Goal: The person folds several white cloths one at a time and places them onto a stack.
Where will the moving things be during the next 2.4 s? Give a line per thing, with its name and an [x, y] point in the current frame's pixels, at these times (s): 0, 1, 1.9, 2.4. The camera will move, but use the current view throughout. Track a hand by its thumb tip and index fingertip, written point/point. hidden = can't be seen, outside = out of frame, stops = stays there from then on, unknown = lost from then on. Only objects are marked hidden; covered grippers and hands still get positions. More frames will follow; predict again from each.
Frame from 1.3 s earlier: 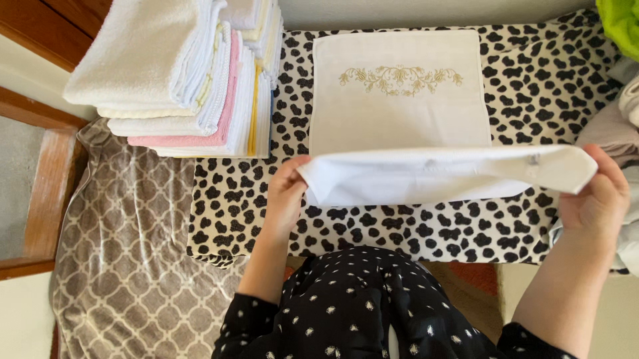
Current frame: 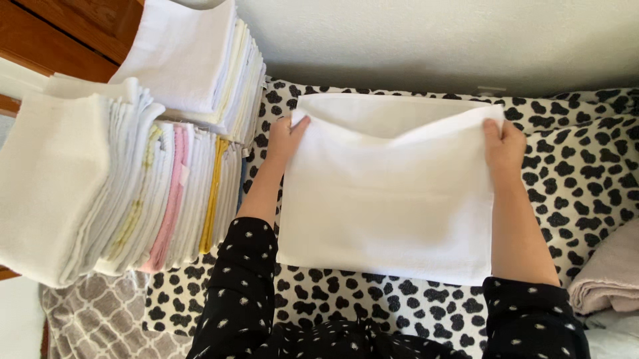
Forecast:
white cloth with gold embroidery: [389, 189] [393, 182] [393, 212] [386, 208]
left hand: [307, 125]/[304, 126] [297, 207]/[284, 218] [278, 269]/[275, 275] [323, 259]/[319, 247]
right hand: [487, 124]/[490, 137] [485, 216]/[490, 222] [504, 282]/[511, 293] [417, 267]/[428, 251]

